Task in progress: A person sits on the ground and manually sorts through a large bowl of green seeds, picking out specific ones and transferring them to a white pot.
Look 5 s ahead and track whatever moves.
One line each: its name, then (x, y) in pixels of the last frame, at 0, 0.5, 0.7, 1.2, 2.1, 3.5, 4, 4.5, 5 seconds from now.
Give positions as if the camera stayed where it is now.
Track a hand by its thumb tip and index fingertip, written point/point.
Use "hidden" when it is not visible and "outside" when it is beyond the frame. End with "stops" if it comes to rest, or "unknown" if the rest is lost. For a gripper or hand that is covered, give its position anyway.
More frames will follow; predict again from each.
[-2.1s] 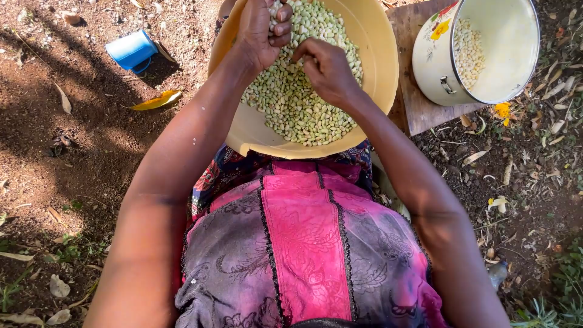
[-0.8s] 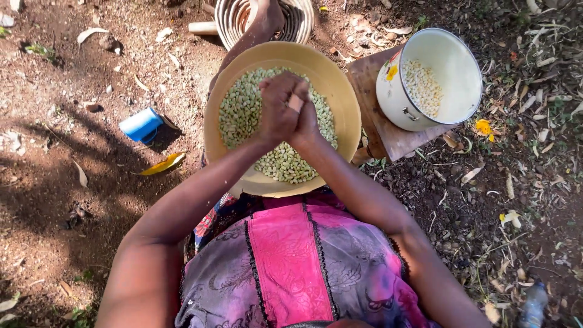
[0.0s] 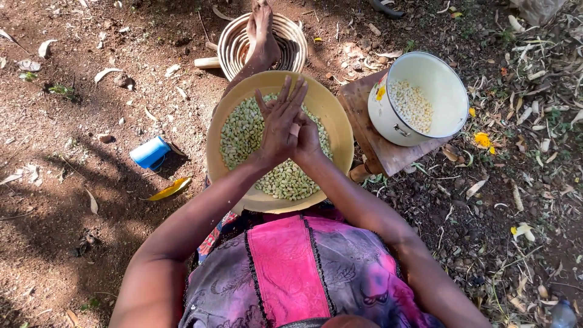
handful of pale seeds: hidden (392, 92) (432, 89) hidden hidden hidden hidden hidden hidden
left hand: (302, 111)/(307, 84) (297, 101)/(297, 75) (297, 101)/(298, 75) (292, 90)/(287, 65) (270, 95)/(276, 79) (274, 98)/(274, 95) (239, 162)/(236, 168) (241, 160)/(238, 165) (240, 152)/(242, 156)
right hand: (301, 106)/(292, 105) (411, 80)/(403, 65) (454, 74)/(445, 64) (328, 124)/(337, 99) (258, 186)/(241, 169) (253, 169)/(247, 169) (259, 162)/(252, 163) (257, 158)/(256, 159) (261, 167)/(256, 168)

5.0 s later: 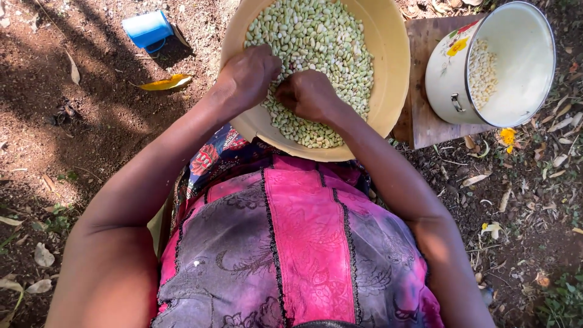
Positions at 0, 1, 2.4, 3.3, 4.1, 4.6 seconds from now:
left hand: (267, 72)/(268, 78) (267, 83)/(266, 90) (272, 66)/(279, 66) (269, 72)/(277, 70) (271, 75)/(276, 72) (276, 83)/(278, 92)
right hand: (286, 99)/(278, 98) (299, 69)/(300, 71) (302, 67)/(297, 65) (297, 71)/(293, 74) (300, 69)/(305, 72) (302, 63)/(305, 64)

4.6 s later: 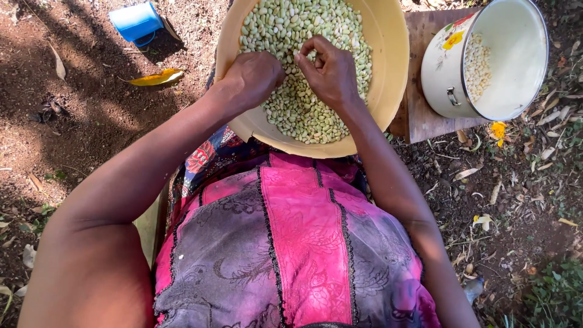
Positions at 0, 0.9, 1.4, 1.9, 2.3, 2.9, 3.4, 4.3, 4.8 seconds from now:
left hand: (272, 78)/(274, 87) (269, 85)/(273, 88) (268, 79)/(269, 84) (259, 88)/(264, 92) (269, 69)/(277, 73) (272, 91)/(270, 89) (268, 92)/(265, 92) (272, 81)/(269, 71) (262, 43)/(277, 48)
right hand: (299, 58)/(302, 59) (292, 84)/(286, 81) (296, 84)/(292, 83) (299, 78)/(295, 77) (295, 94)/(285, 99) (282, 96)/(286, 93) (283, 87)/(291, 84) (298, 77)/(287, 74) (289, 76)/(282, 72)

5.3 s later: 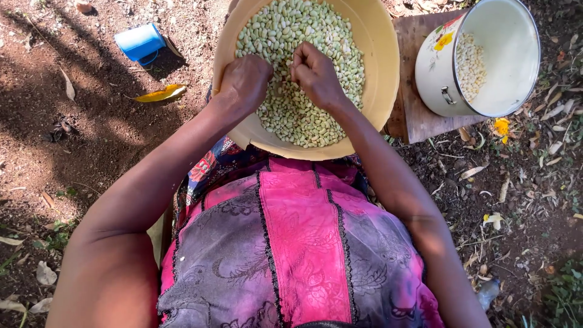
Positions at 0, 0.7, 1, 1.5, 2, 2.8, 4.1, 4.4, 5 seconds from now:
left hand: (263, 70)/(263, 82) (262, 83)/(266, 82) (280, 89)/(266, 77) (270, 53)/(279, 60) (272, 34)/(275, 45) (246, 76)/(243, 86) (247, 77)/(244, 85) (256, 70)/(252, 73) (255, 43)/(267, 44)
right hand: (300, 71)/(296, 68) (289, 87)/(287, 86) (300, 53)/(300, 52) (282, 64)/(286, 59) (271, 108)/(266, 107) (271, 83)/(264, 81) (274, 81)/(274, 88) (264, 82)/(273, 86) (263, 92)/(261, 96)

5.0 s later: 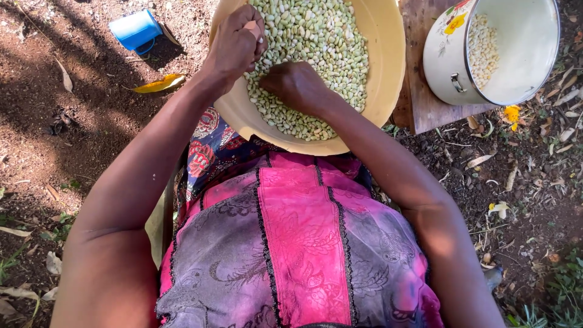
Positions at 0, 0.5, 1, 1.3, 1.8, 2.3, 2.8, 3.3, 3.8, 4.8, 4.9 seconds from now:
handful of pale seeds: hidden hidden hidden hidden hidden hidden hidden (304, 50) hidden hidden (290, 61)
left hand: (254, 31)/(266, 32) (258, 41)/(273, 49) (253, 55)/(256, 70) (242, 63)/(251, 62) (242, 19)/(248, 23) (261, 15)/(257, 41) (250, 49)/(249, 57) (244, 49)/(248, 60) (254, 49)/(252, 67) (244, 33)/(262, 35) (250, 13)/(267, 19)
right hand: (263, 83)/(262, 87) (275, 58)/(277, 62) (281, 84)/(277, 87) (285, 70)/(279, 68) (277, 79)/(283, 92) (272, 68)/(279, 72) (265, 60)/(276, 64) (294, 35)/(288, 44) (276, 55)/(279, 65) (275, 63)/(270, 66) (284, 51)/(276, 49)

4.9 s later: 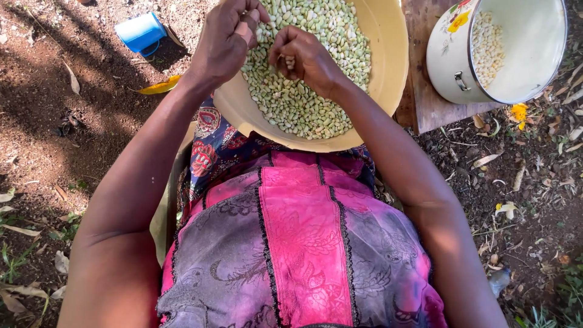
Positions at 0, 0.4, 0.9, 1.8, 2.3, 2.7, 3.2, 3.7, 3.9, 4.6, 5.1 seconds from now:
handful of pale seeds: (290, 62) hidden hidden hidden hidden hidden hidden hidden hidden (308, 50) hidden
left hand: (250, 16)/(267, 21) (241, 35)/(261, 29) (250, 59)/(263, 64) (252, 61)/(253, 63) (258, 15)/(265, 30) (263, 20)/(265, 37) (266, 17)/(266, 42) (268, 23)/(272, 44) (265, 23)/(272, 42) (278, 50)/(266, 64) (251, 56)/(243, 64)
right hand: (284, 53)/(276, 51) (258, 63)/(256, 65) (269, 58)/(268, 64) (274, 71)/(271, 72) (268, 96)/(263, 91) (294, 105)/(304, 110) (293, 91)/(296, 95) (264, 92)/(263, 95) (270, 98)/(269, 104) (311, 40)/(299, 41) (295, 29)/(287, 50)

